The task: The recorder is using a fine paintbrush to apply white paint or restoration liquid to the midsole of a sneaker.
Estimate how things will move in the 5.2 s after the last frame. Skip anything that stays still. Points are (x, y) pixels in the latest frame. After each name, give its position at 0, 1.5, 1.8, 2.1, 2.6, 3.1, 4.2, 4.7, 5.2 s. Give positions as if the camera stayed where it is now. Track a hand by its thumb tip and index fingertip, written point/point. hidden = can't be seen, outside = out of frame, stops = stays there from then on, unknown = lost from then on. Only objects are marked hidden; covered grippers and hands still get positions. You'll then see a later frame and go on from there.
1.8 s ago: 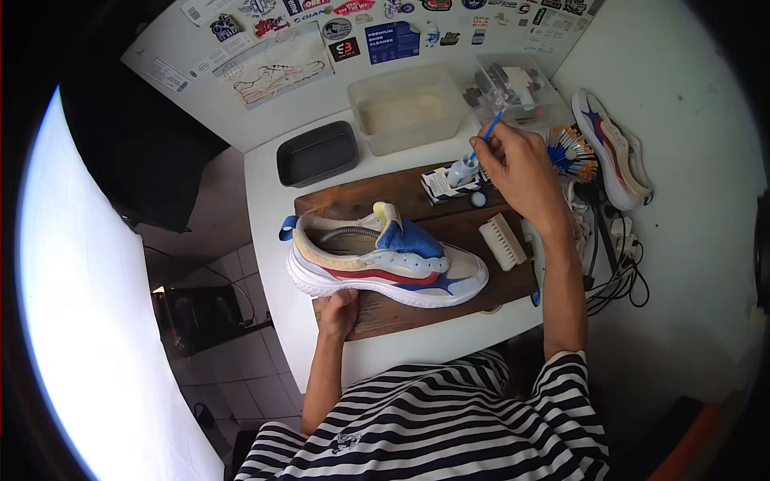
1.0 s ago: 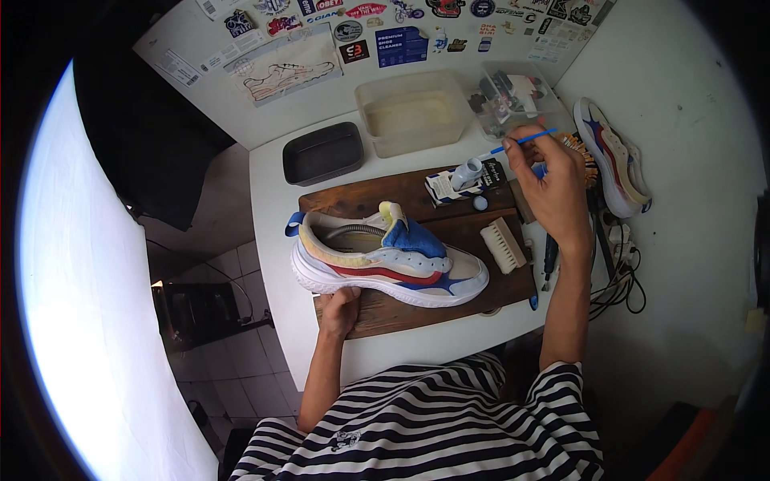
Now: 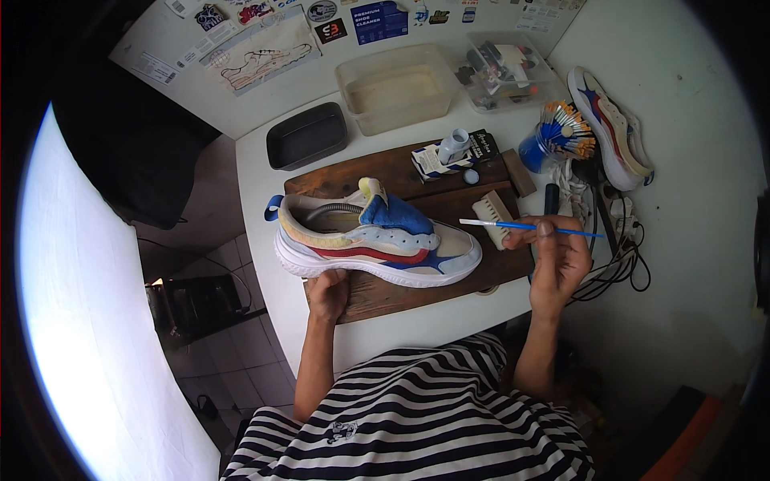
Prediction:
thin blue paintbrush: (531, 228) (498, 255) (498, 255) (496, 255) (502, 256) (499, 256) (499, 258) (504, 263) (497, 267)
left hand: (335, 274)/(334, 254) (330, 274)/(327, 280) (330, 278)/(329, 245) (333, 277)/(331, 242) (331, 276)/(329, 246) (332, 274)/(331, 253) (330, 276)/(329, 255) (329, 277)/(330, 251) (325, 281)/(328, 256)
right hand: (546, 227)/(539, 224) (505, 252)/(502, 250) (505, 252)/(503, 251) (504, 252)/(501, 250) (510, 253)/(506, 251) (505, 252)/(504, 252) (505, 255)/(503, 253) (507, 259)/(507, 256) (500, 265)/(500, 259)

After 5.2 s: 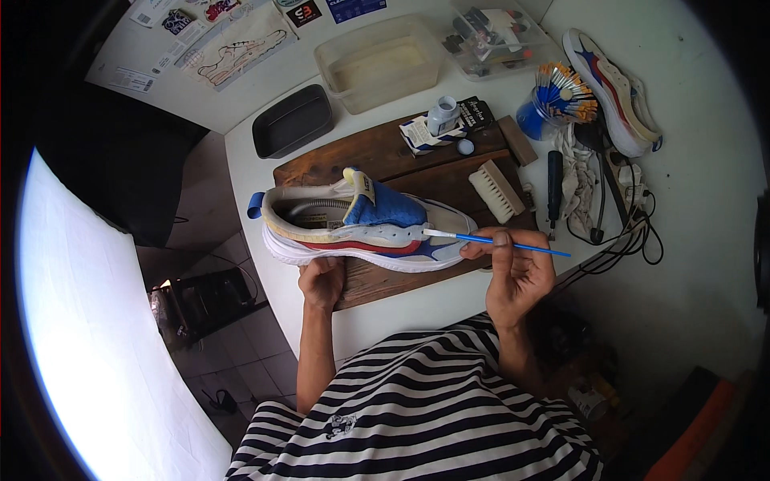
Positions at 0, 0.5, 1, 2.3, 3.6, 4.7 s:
thin blue paintbrush: (496, 243) (494, 240) (487, 239) (498, 77) (492, 102) (525, 220)
right hand: (498, 240)/(498, 233) (501, 236)/(500, 231) (498, 235)/(494, 232) (494, 75)/(504, 80) (480, 106)/(486, 100) (543, 218)/(533, 208)

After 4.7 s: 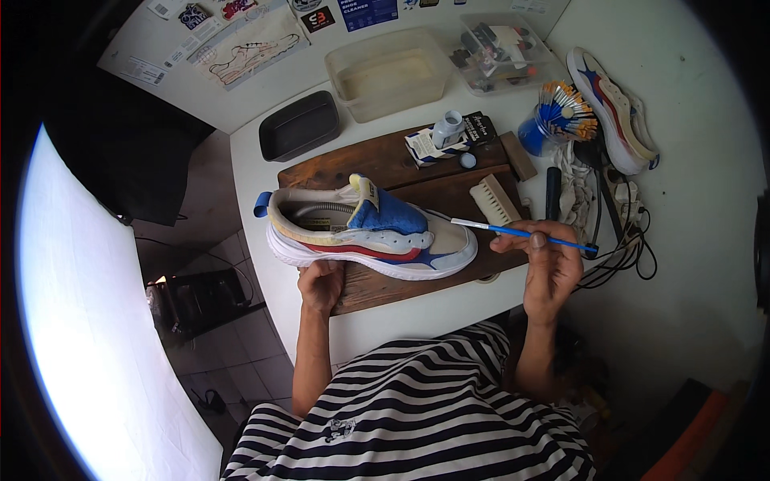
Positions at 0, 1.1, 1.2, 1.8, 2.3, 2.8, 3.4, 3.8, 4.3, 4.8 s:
thin blue paintbrush: (523, 234) (488, 241) (487, 241) (493, 242) (492, 244) (490, 243) (492, 242) (495, 247) (504, 255) (470, 296)
left hand: (324, 268)/(324, 242) (323, 266)/(321, 248) (322, 266)/(321, 245) (323, 266)/(318, 264) (316, 270)/(318, 245) (316, 269)/(319, 238) (316, 270)/(318, 247) (317, 267)/(319, 239) (319, 266)/(320, 242) (317, 267)/(319, 236)
right hand: (540, 233)/(531, 222) (505, 240)/(498, 234) (503, 240)/(496, 234) (507, 241)/(502, 234) (507, 242)/(502, 235) (505, 242)/(498, 236) (504, 241)/(501, 235) (504, 246)/(504, 238) (505, 256)/(509, 246) (465, 291)/(470, 286)

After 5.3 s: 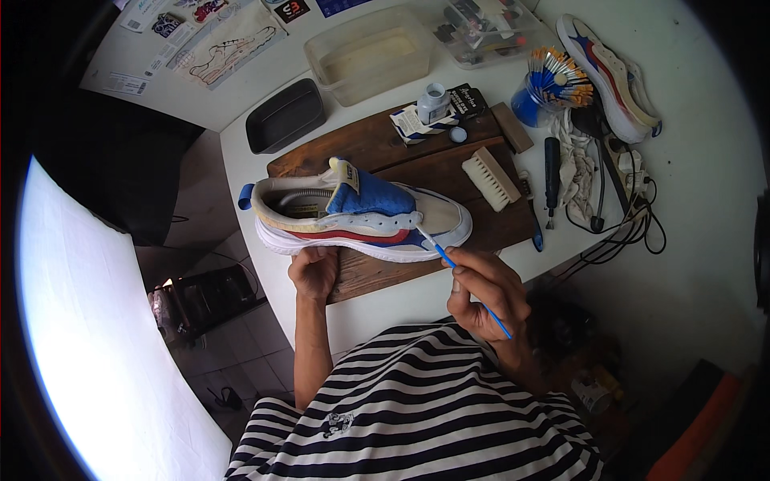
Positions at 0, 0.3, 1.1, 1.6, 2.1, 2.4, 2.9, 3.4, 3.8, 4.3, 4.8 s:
thin blue paintbrush: (464, 279) (461, 276) (463, 277) (461, 281) (460, 278) (453, 290) (509, 242) (488, 240) (489, 242) (485, 240) (484, 235)
left hand: (312, 255)/(311, 225) (311, 256)/(311, 225) (311, 258)/(309, 226) (312, 254)/(311, 220) (312, 255)/(311, 221) (318, 249)/(314, 230) (310, 261)/(308, 244) (312, 255)/(310, 240) (315, 256)/(310, 245) (314, 254)/(312, 237) (311, 257)/(310, 238)
right hand: (460, 272)/(465, 266) (458, 272)/(463, 266) (460, 271)/(465, 265) (458, 277)/(462, 270) (456, 274)/(459, 268) (452, 280)/(455, 275) (510, 250)/(514, 238) (492, 243)/(492, 230) (492, 243)/(493, 231) (489, 240)/(490, 229) (493, 237)/(493, 224)

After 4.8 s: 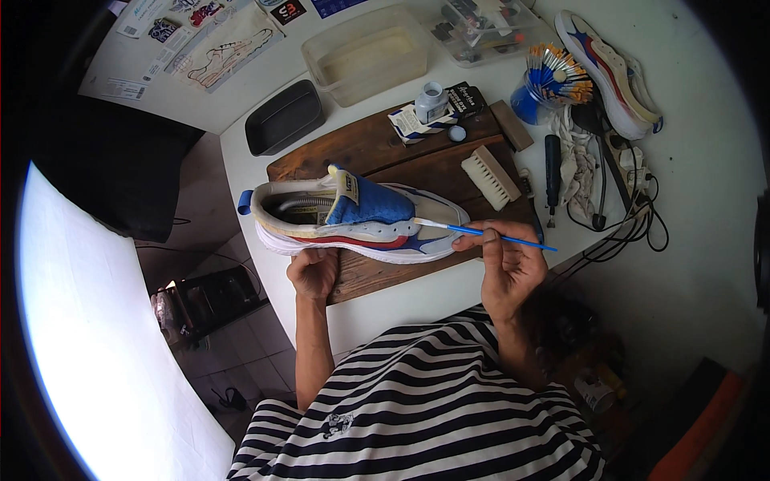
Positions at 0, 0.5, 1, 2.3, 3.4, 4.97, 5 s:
left hand: (312, 258)/(311, 239) (315, 254)/(311, 240) (316, 254)/(312, 244) (316, 252)/(312, 243) (345, 262)/(331, 228) (352, 260)/(338, 235) (352, 260)/(338, 234)
right hand: (492, 237)/(493, 223) (494, 243)/(496, 230) (488, 245)/(489, 233) (493, 236)/(495, 224) (494, 237)/(503, 221) (468, 230)/(482, 216) (470, 229)/(484, 215)

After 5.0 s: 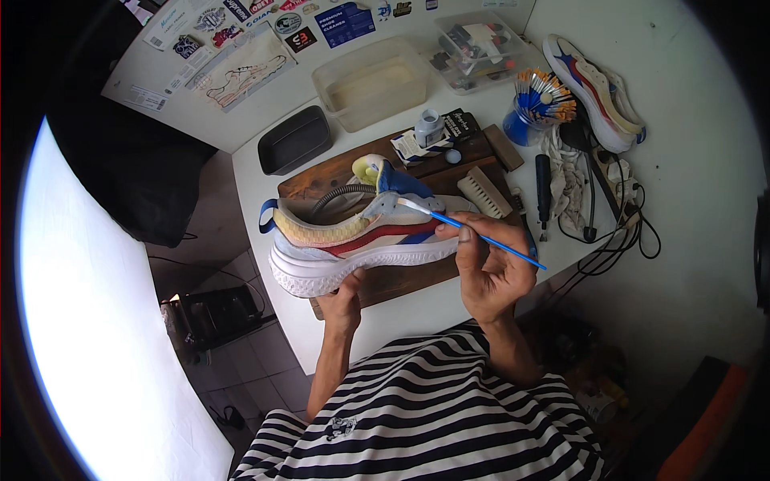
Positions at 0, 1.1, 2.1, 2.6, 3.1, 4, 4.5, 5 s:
white sneaker with red stripe and blue tongue: (365, 232) (365, 232) (365, 236) (364, 236) (365, 235) (393, 230) (380, 255) (379, 269)
thin blue paintbrush: (472, 232) (470, 230) (508, 224) (492, 236) (500, 235) (592, 232) stops
left hand: (358, 272)/(345, 248) (359, 272)/(345, 248) (336, 275)/(328, 240) (333, 276)/(325, 240) (332, 276)/(325, 240) (380, 268)/(361, 232) (397, 318)/(311, 261) (394, 320)/(400, 344)
right hand: (465, 235)/(477, 221) (460, 235)/(473, 220) (506, 226)/(513, 216) (486, 236)/(493, 229) (497, 234)/(504, 226) (608, 247)/(604, 231) (616, 248)/(610, 234) (609, 248)/(606, 235)

